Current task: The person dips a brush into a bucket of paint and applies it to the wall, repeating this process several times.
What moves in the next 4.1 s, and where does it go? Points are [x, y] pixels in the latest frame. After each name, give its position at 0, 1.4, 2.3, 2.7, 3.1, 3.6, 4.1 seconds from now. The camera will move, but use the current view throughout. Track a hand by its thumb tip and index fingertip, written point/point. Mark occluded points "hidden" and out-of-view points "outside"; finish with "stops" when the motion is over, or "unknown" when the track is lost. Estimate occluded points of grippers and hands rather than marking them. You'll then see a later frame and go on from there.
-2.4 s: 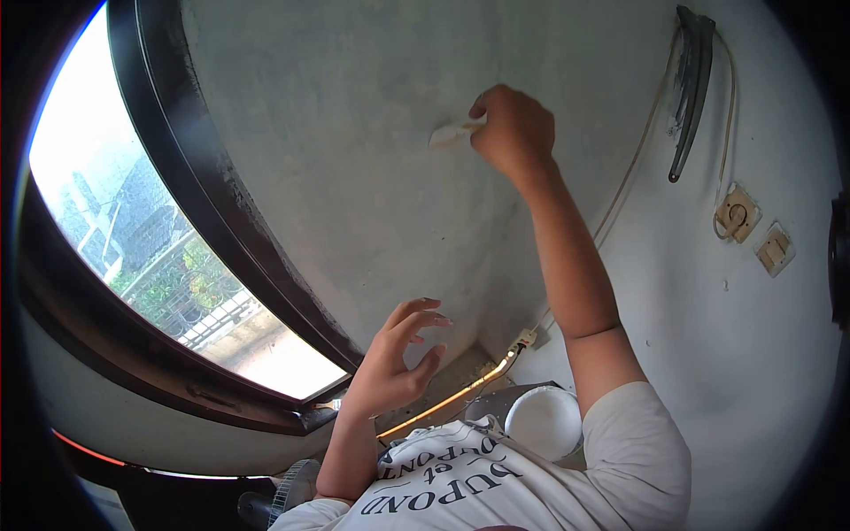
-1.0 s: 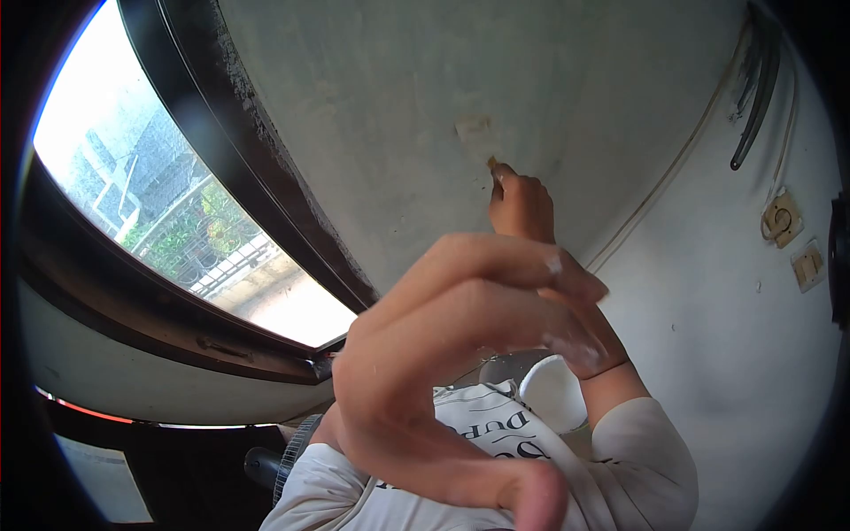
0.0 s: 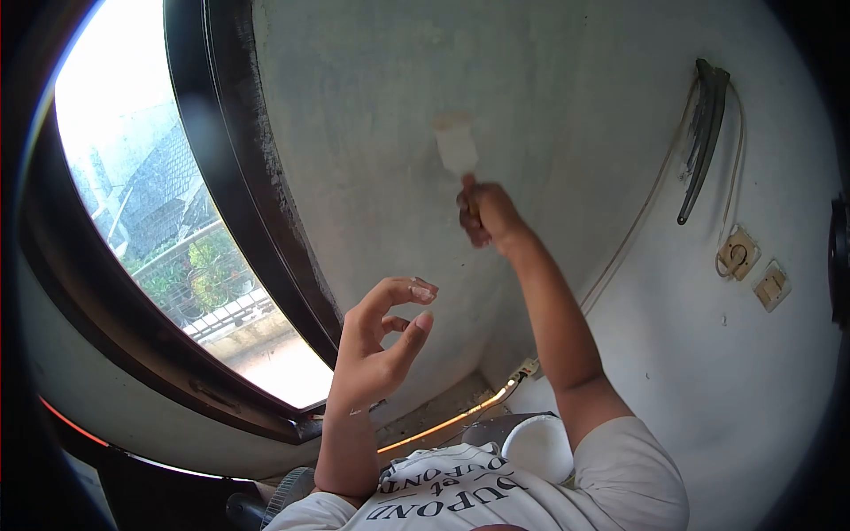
wide paintbrush coated in white paint: [462, 162] [456, 314] [481, 270] [481, 305] [514, 221] [496, 319] [536, 207]
left hand: [436, 317]/[430, 301] [451, 369]/[454, 360] [466, 367]/[466, 355] [479, 368]/[481, 357] [475, 369]/[478, 357] [481, 369]/[485, 359] [485, 367]/[488, 357]
right hand: [469, 189]/[467, 208] [461, 317]/[461, 340] [487, 273]/[487, 298] [487, 302]/[487, 324] [522, 226]/[523, 254] [499, 311]/[498, 330] [542, 213]/[538, 242]

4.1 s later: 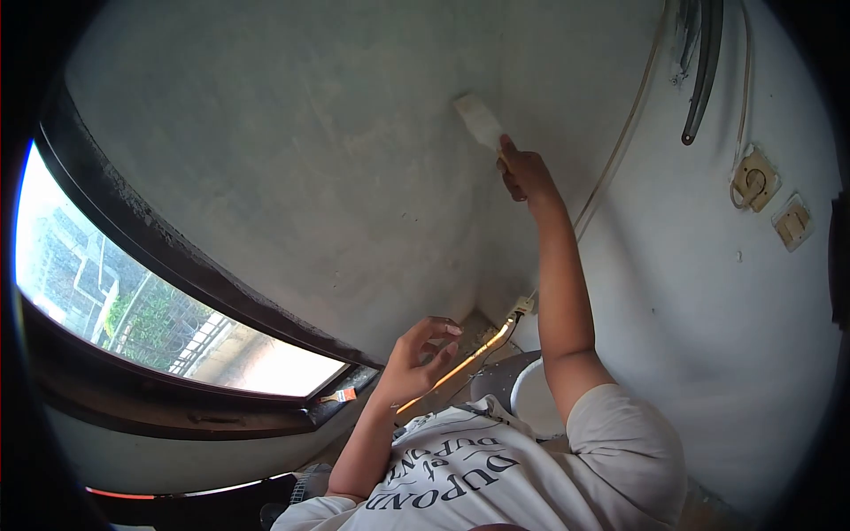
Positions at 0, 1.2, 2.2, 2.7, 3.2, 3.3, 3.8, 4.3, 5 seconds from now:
wide paintbrush coated in white paint: [490, 135] [468, 205] [469, 258] [463, 261] [467, 264] [465, 253] [446, 239] [452, 299] [460, 291]
left hand: [454, 348]/[457, 335] [466, 364]/[468, 352] [473, 364]/[477, 353] [478, 359]/[485, 349] [474, 367]/[478, 356] [473, 367]/[478, 356] [471, 368]/[475, 357] [461, 379]/[464, 368] [463, 428]/[462, 415]
right hand: [498, 141]/[500, 177] [475, 207]/[485, 236] [473, 250]/[486, 267] [463, 260]/[473, 285] [469, 262]/[483, 277] [469, 249]/[481, 270] [452, 240]/[466, 271] [453, 295]/[465, 312] [469, 300]/[477, 328]

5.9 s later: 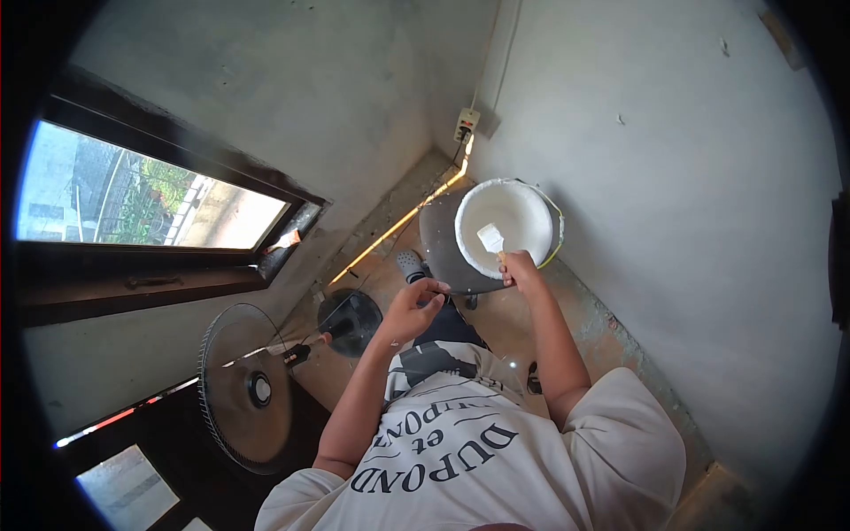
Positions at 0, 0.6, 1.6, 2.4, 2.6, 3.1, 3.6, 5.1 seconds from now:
wide paintbrush coated in white paint: [495, 246] [497, 235] [485, 249] [477, 223] [486, 248] [479, 217] [479, 247] [429, 200]
left hand: [441, 298]/[444, 292] [437, 311]/[441, 304] [431, 311]/[434, 304] [437, 305]/[442, 298] [438, 304]/[442, 297] [438, 299]/[443, 292] [442, 302]/[446, 294] [441, 315]/[447, 302]
right hand: [500, 257]/[499, 260] [501, 237]/[504, 242] [485, 246]/[492, 244] [478, 231]/[476, 232] [491, 251]/[491, 249] [479, 219]/[481, 226] [481, 242]/[481, 242] [462, 230]/[444, 233]

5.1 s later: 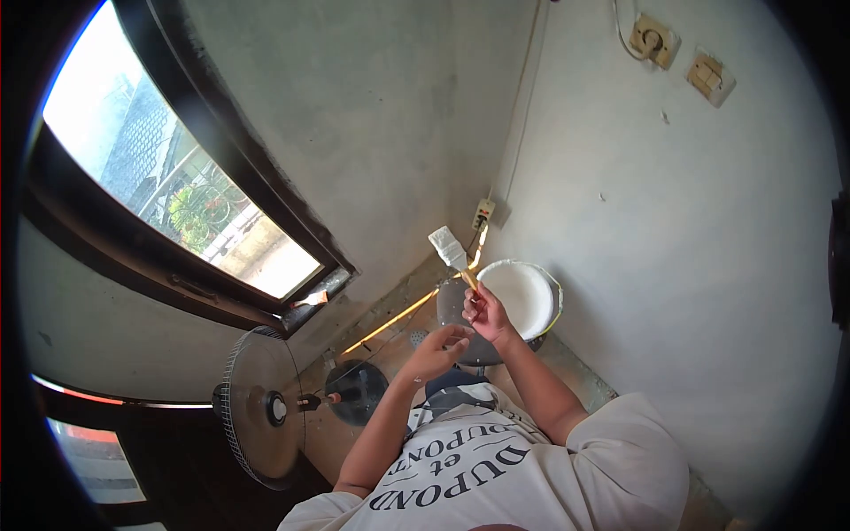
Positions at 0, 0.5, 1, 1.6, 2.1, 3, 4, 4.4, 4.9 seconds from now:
wide paintbrush coated in white paint: [457, 260] [423, 223] [431, 179] [440, 100] [443, 121] [436, 131] [434, 193] [420, 108] [417, 125]
left hand: [465, 343]/[469, 335] [411, 317]/[416, 307] [386, 259]/[391, 254] [386, 203]/[392, 202] [396, 189]/[402, 188] [399, 192]/[406, 191] [394, 193]/[399, 192] [404, 180]/[410, 180] [398, 184]/[404, 184]
right hand: [481, 284]/[467, 287] [421, 257]/[420, 246] [433, 193]/[430, 190] [442, 102]/[447, 118] [443, 121]/[464, 132] [437, 127]/[457, 137] [433, 188]/[446, 192] [423, 109]/[438, 122] [417, 126]/[420, 142]

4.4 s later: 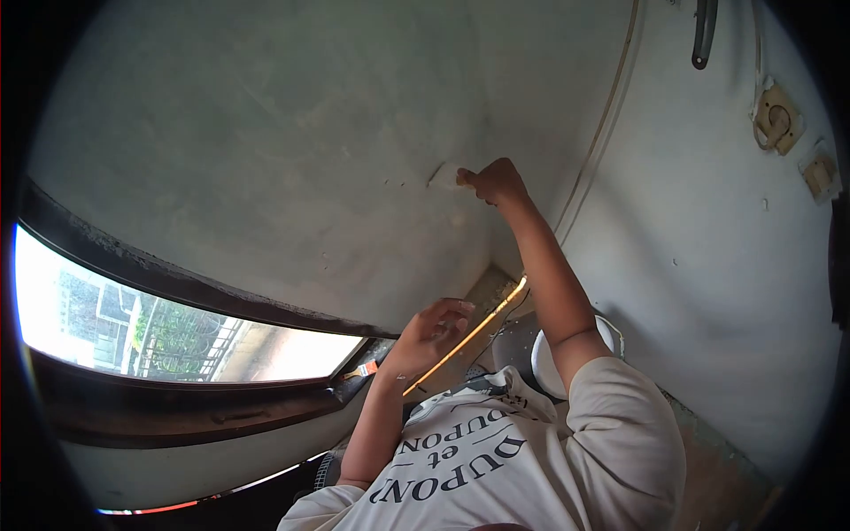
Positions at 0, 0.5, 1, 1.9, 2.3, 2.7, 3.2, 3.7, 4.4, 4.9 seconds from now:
wide paintbrush coated in white paint: [454, 178] [450, 192] [473, 237] [485, 232] [479, 98] [473, 184] [446, 95] [442, 136] outside [469, 177]
left hand: [465, 322]/[469, 310] [457, 330]/[463, 319] [457, 333]/[461, 323] [450, 298]/[456, 283] [459, 293]/[466, 274] [458, 291]/[465, 270] [449, 309]/[457, 282] [434, 322]/[438, 293] [429, 297]/[430, 244] [430, 289]/[416, 221]
right hand: [458, 179]/[482, 195] [452, 195]/[458, 213] [471, 241]/[490, 243] [483, 223]/[497, 230] [484, 99]/[498, 126] [472, 187]/[482, 208] [455, 90]/[470, 119] [461, 165]/[450, 143] outside [487, 174]/[483, 165]

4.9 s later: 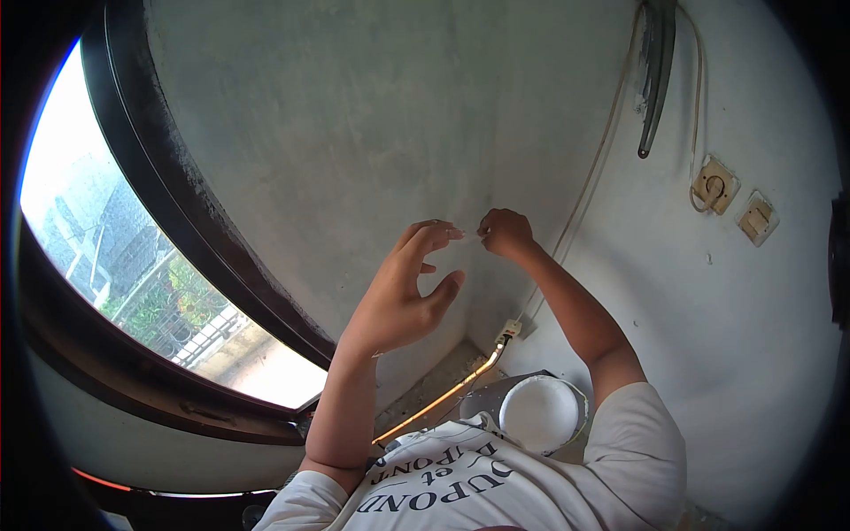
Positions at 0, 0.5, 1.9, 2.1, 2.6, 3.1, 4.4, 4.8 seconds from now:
wide paintbrush coated in white paint: [471, 238] [475, 4] outside outside [467, 58] outside [466, 154] [466, 231]
left hand: [461, 276]/[459, 232] [459, 269]/[463, 218] [432, 234]/[438, 164] [421, 220]/[423, 152] [439, 234]/[440, 163] [402, 253]/[401, 190] [414, 332]/[416, 284] [438, 341]/[440, 311]
right hand: [486, 237]/[483, 230] [493, 11]/[498, 2] outside outside [494, 58]/[489, 49] outside [478, 174]/[475, 165] [483, 236]/[476, 234]

